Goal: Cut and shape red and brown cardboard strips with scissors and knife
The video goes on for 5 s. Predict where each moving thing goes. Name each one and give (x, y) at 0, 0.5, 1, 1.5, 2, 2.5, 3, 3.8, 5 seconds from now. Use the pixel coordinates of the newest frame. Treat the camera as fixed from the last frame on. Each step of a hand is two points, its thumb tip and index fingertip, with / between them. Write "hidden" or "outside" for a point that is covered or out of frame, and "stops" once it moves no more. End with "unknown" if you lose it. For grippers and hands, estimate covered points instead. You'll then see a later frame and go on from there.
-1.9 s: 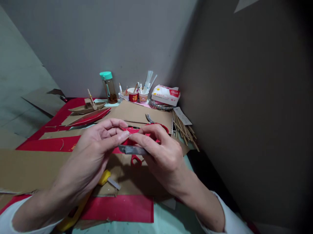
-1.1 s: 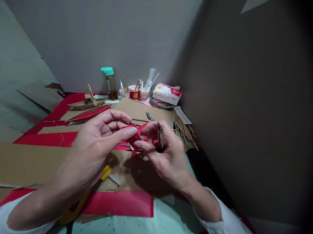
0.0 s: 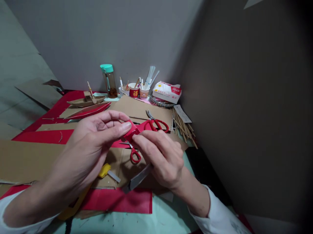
red cardboard strip with window cutouts: (136, 130) (141, 132) (145, 131) (150, 118) (150, 123) (153, 116) (149, 117) (116, 90) (119, 96)
metal craft knife: (138, 178) (164, 131) (171, 120) (171, 120) (170, 122) (174, 121) (173, 120) (143, 133) (141, 137)
left hand: (138, 126)/(132, 119) (139, 126)/(138, 120) (137, 131)/(135, 131) (141, 126)/(136, 123) (148, 139)/(148, 140) (146, 142)/(143, 134) (148, 143)/(147, 132) (129, 119)/(115, 120) (130, 126)/(123, 132)
right hand: (140, 146)/(132, 139) (139, 137)/(140, 133) (142, 133)/(148, 123) (150, 118)/(153, 129) (151, 121)/(156, 139) (150, 123)/(158, 140) (149, 122)/(156, 137) (142, 142)/(140, 154) (147, 149)/(141, 155)

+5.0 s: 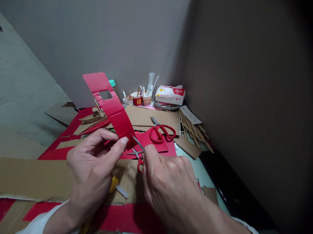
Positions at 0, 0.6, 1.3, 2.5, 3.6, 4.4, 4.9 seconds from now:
red cardboard strip with window cutouts: (113, 110) (115, 112) (124, 117) (138, 125) (135, 125) (126, 122) (128, 130)
metal craft knife: (142, 148) (141, 149) (157, 136) (155, 134) (155, 139) (147, 147) (145, 143)
left hand: (128, 139)/(121, 146) (128, 136)/(118, 139) (134, 136)/(126, 138) (145, 138)/(136, 139) (138, 140)/(134, 142) (137, 139)/(135, 141) (140, 142)/(140, 146)
right hand: (149, 161)/(144, 168) (147, 161)/(143, 169) (145, 141)/(151, 154) (140, 137)/(144, 149) (134, 149)/(142, 139) (138, 150)/(138, 144) (139, 150)/(140, 143)

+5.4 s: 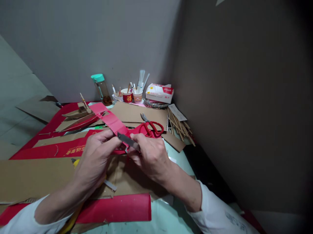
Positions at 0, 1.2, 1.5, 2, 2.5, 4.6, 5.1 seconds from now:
red cardboard strip with window cutouts: (112, 122) (116, 119) (112, 118) (117, 123) (119, 122) (115, 167) (121, 168)
metal craft knife: (130, 142) (153, 123) (144, 131) (147, 129) (155, 122) (137, 141) (139, 143)
left hand: (128, 139)/(121, 146) (132, 133)/(131, 132) (132, 131)/(131, 132) (132, 134)/(131, 137) (136, 134)/(132, 135) unknown
right hand: (131, 143)/(129, 146) (135, 129)/(136, 135) (128, 139)/(134, 141) (131, 135)/(133, 142) (133, 128)/(137, 134) (142, 141)/(131, 139) (138, 144)/(131, 146)

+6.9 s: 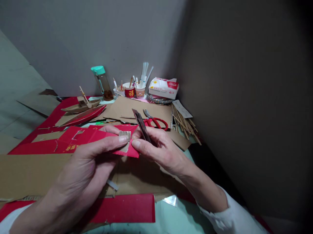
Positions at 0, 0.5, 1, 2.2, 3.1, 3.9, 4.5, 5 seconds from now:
red cardboard strip with window cutouts: (110, 138) (127, 140) (119, 147) (105, 125) (114, 131) (112, 127) (114, 126) (109, 129)
metal craft knife: (142, 127) (158, 114) (150, 123) (136, 131) (135, 133) (136, 130) (137, 136) (143, 144)
left hand: (131, 137)/(131, 143) (121, 129)/(119, 109) (129, 139)/(125, 149) (115, 120)/(117, 123) (122, 127)/(123, 128) (119, 121)/(120, 122) (120, 124)/(126, 125) (119, 132)/(132, 119)
right hand: (127, 141)/(140, 151) (149, 129)/(160, 135) (135, 142)/(153, 143) (139, 138)/(139, 149) (146, 149)/(139, 150) (144, 144)/(140, 146) (136, 138)/(140, 160) (140, 143)/(140, 163)

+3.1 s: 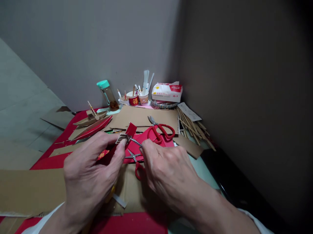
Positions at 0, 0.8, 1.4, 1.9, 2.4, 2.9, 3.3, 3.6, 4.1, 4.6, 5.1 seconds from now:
red cardboard strip with window cutouts: (115, 146) (114, 141) (116, 141) (109, 145) (107, 145) (118, 142) (117, 146) (116, 146) (116, 149) (117, 150) (105, 142)
metal craft knife: (139, 144) (139, 141) (140, 148) (145, 158) (143, 156) (142, 145) (140, 148) (140, 147) (136, 150) stops
left hand: (123, 140)/(124, 142) (120, 135)/(121, 136) (122, 137)/(128, 138) (120, 147)/(132, 133) (120, 145)/(130, 133) (124, 141)/(130, 137) (126, 142)/(125, 140) (124, 139)/(123, 137) (124, 139)/(123, 141) (126, 141)/(124, 143) (107, 129)/(100, 128)
right hand: (152, 161)/(144, 163) (149, 156)/(145, 159) (139, 151)/(144, 175) (143, 157)/(143, 181) (137, 153)/(136, 176) (146, 154)/(146, 163) (152, 167)/(146, 169) (153, 166)/(146, 169) (147, 178)/(141, 181) (146, 178)/(138, 176) (136, 164)/(132, 178)

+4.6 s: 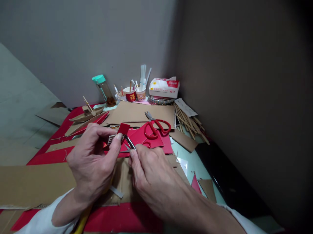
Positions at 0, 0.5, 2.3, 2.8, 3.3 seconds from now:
red cardboard strip with window cutouts: (112, 144) (100, 135) (124, 148) (126, 143) (128, 144)
metal craft knife: (131, 144) (131, 143) (158, 127) (151, 131) (157, 128)
left hand: (121, 134)/(119, 136) (102, 122)/(94, 122) (131, 139)/(122, 126) (131, 143)/(128, 130) (131, 146)/(139, 143)
right hand: (141, 170)/(133, 168) (132, 157)/(128, 170) (137, 132)/(139, 134) (138, 140)/(140, 145) (139, 143)/(143, 146)

